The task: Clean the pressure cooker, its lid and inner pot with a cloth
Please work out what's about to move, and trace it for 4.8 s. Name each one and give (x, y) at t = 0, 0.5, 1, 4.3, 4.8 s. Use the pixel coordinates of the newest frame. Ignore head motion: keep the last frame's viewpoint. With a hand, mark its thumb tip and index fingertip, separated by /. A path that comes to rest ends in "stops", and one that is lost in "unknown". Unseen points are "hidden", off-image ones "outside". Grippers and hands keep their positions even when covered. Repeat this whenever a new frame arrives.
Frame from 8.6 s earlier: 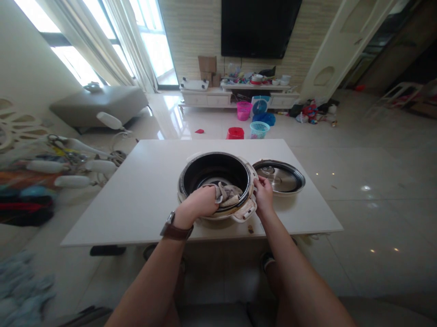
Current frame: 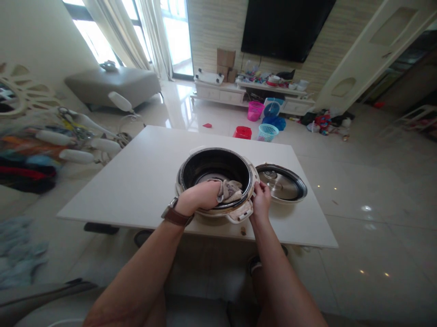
beige patterned cloth: hidden hidden (231, 191) (215, 173) (238, 172)
right hand: (256, 181)/(258, 182) (257, 182)/(257, 182) (256, 182)/(257, 182) (265, 194)/(264, 191) (267, 192)/(266, 189)

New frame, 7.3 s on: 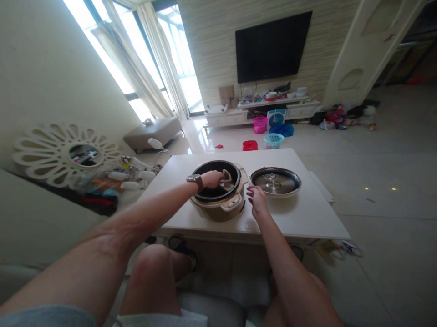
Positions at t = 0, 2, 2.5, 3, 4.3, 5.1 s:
beige patterned cloth: (225, 180) (176, 210) (173, 211) stops
gold and cream pressure cooker body: (218, 193) (218, 193) (217, 192) (223, 184) (223, 164) (224, 161)
copper inner pot with black interior: (216, 180) (216, 180) (213, 182) (220, 173) (220, 151) (221, 149)
left hand: (219, 185)/(224, 184) (165, 209)/(152, 206) unknown
right hand: (250, 189)/(250, 189) (245, 194)/(246, 194) (229, 204)/(233, 206) (240, 185)/(245, 188) (238, 152)/(243, 155) (217, 155)/(220, 156)

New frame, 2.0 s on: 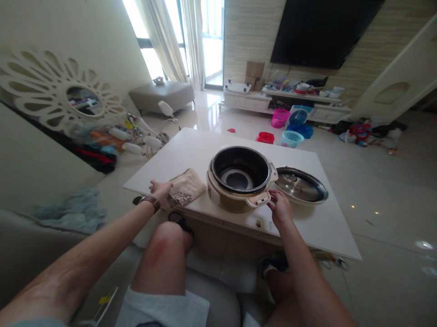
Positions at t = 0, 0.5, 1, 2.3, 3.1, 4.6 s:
gold and cream pressure cooker body: (240, 183) (241, 183) (245, 175) (245, 153) (247, 148) (247, 148)
copper inner pot with black interior: (240, 171) (241, 171) (246, 162) (246, 137) (248, 136) (258, 178)
right hand: (272, 193)/(271, 193) (259, 202)/(258, 204) (271, 182)/(274, 186) (269, 144)/(274, 149) (245, 141)/(247, 143) (261, 151)/(276, 159)

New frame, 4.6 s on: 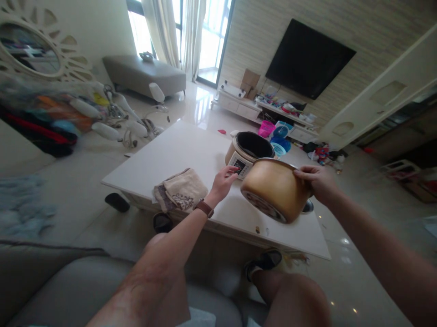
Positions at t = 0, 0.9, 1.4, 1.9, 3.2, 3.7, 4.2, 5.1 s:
beige patterned cloth: (182, 191) (182, 191) (183, 187) (201, 179) (251, 177) (238, 177) (252, 178) (234, 180)
copper inner pot with black interior: (275, 190) (253, 211) (260, 202) (264, 201) (260, 199) (257, 198) stops
left hand: (237, 174)/(239, 170) (257, 184)/(245, 189) (200, 198)/(192, 183) (205, 171)/(203, 172) (251, 185)/(249, 182) (239, 178)/(238, 182) (250, 186)/(250, 182) (238, 178)/(236, 182)
right hand: (292, 169)/(299, 177) (266, 193)/(270, 203) (277, 188)/(277, 201) (278, 186)/(279, 200) (275, 184)/(274, 197) stops

